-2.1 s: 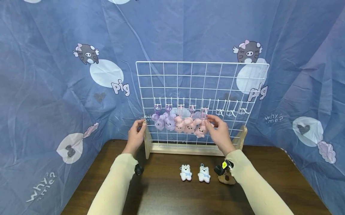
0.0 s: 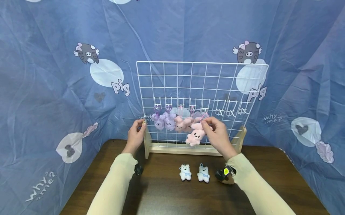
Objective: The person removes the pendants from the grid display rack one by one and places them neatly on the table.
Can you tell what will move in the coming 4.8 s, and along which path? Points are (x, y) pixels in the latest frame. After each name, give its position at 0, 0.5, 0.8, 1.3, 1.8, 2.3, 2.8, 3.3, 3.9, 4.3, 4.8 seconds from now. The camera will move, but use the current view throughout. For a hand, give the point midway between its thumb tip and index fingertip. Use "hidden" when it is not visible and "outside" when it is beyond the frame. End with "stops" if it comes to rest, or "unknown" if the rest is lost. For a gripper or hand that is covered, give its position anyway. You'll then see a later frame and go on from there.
pink plush bunny pendant: (196, 136) (189, 140) (183, 145) (177, 154) (173, 160) (171, 165) (169, 172) (166, 173) stops
right hand: (199, 123) (192, 126) (185, 132) (178, 140) (175, 146) (172, 151) (169, 158) (169, 161) (167, 162) (168, 160) (176, 152)

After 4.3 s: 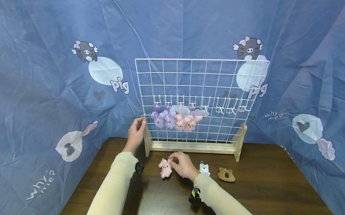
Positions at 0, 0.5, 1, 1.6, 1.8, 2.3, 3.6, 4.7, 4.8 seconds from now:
pink plush bunny pendant: (190, 124) (190, 124) (190, 124) (190, 124) (190, 124) (188, 124) (189, 126) (190, 134) (190, 134)
right hand: (168, 158) (176, 150) (187, 138) (195, 122) (195, 120) (193, 119) (190, 115) (190, 119) (190, 119)

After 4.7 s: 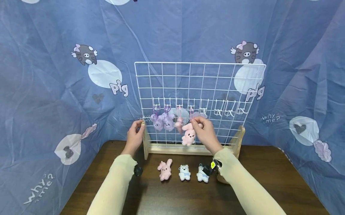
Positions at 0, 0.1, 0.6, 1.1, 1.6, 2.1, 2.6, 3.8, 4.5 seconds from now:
pink plush bunny pendant: (189, 136) (189, 136) (187, 136) (190, 138) (192, 147) (202, 158) (213, 175) (230, 203) (231, 205)
right hand: (188, 121) (188, 121) (188, 122) (189, 123) (192, 132) (200, 144) (208, 158) (220, 185) (221, 185)

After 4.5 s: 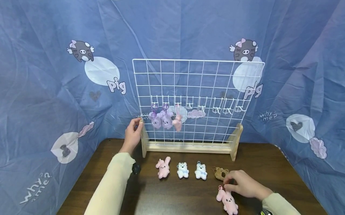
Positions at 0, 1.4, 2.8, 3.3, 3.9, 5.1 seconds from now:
pink plush bunny pendant: (177, 122) (177, 122) (176, 128) (176, 131) (177, 133) (179, 139)
right hand: (219, 182) (186, 133) (175, 117) (174, 119) (175, 119) (176, 124)

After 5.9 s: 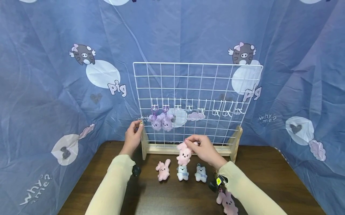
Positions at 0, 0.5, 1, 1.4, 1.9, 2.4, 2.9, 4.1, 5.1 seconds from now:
pink plush bunny pendant: (184, 155) (188, 164) (194, 171) (198, 180) (202, 191) (203, 198) stops
right hand: (182, 141) (186, 149) (190, 156) (193, 165) (196, 175) (197, 181) (197, 185) (192, 170) (180, 145)

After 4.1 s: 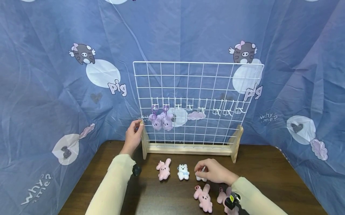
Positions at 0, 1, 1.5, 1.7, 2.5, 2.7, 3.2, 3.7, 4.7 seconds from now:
right hand: (193, 169) (180, 145) (176, 128) (174, 124) (166, 116) (164, 115) (163, 115) (163, 115) (164, 118)

